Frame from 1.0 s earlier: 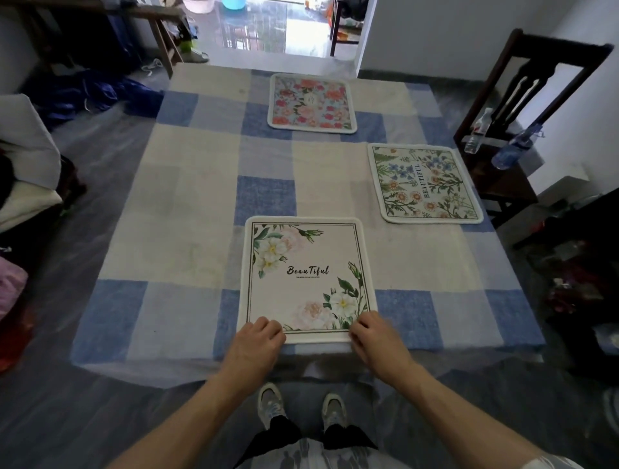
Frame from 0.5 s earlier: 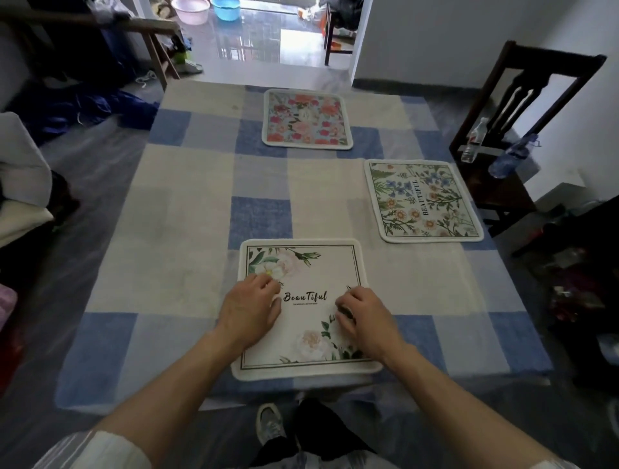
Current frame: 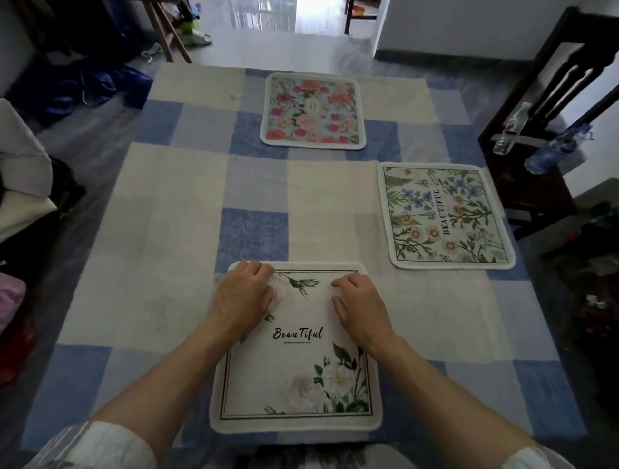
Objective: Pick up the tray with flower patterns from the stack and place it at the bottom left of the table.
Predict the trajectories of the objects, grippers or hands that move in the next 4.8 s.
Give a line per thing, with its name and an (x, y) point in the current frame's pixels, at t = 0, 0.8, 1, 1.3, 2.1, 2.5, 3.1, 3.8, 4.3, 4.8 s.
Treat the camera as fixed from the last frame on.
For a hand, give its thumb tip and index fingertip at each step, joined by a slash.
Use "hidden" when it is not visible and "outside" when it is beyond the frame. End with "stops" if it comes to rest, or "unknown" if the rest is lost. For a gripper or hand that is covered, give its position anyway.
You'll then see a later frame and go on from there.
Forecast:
left hand: (268, 288)/(269, 275) (264, 264)/(271, 259) (262, 262)/(271, 257) (262, 262)/(272, 258) (268, 256)/(278, 252) (268, 261)/(277, 258) (270, 294)/(274, 278) (267, 375)/(265, 344) (255, 436)/(259, 383) (251, 440)/(254, 418)
right hand: (337, 296)/(334, 282) (343, 264)/(337, 261) (344, 265)/(338, 262) (349, 265)/(340, 262) (352, 258)/(344, 257) (348, 258)/(345, 258) (344, 301)/(346, 274) (343, 364)/(343, 337) (341, 399)/(342, 372) (341, 423)/(339, 391)

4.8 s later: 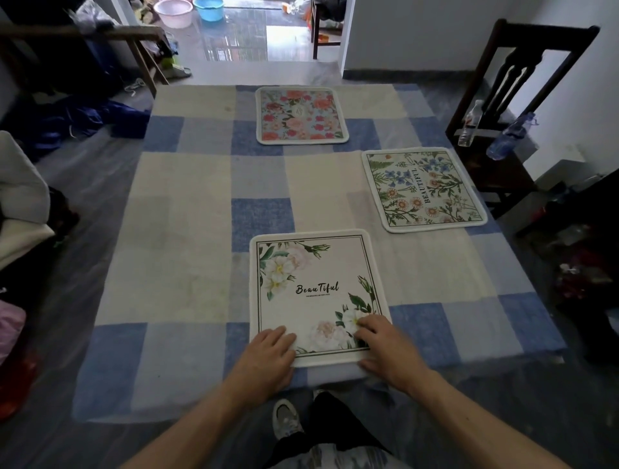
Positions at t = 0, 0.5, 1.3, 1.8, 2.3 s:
right hand: (361, 360)/(356, 335) (364, 358)/(370, 362) (362, 366)/(356, 344) (364, 365)/(358, 349) (369, 366)/(367, 363)

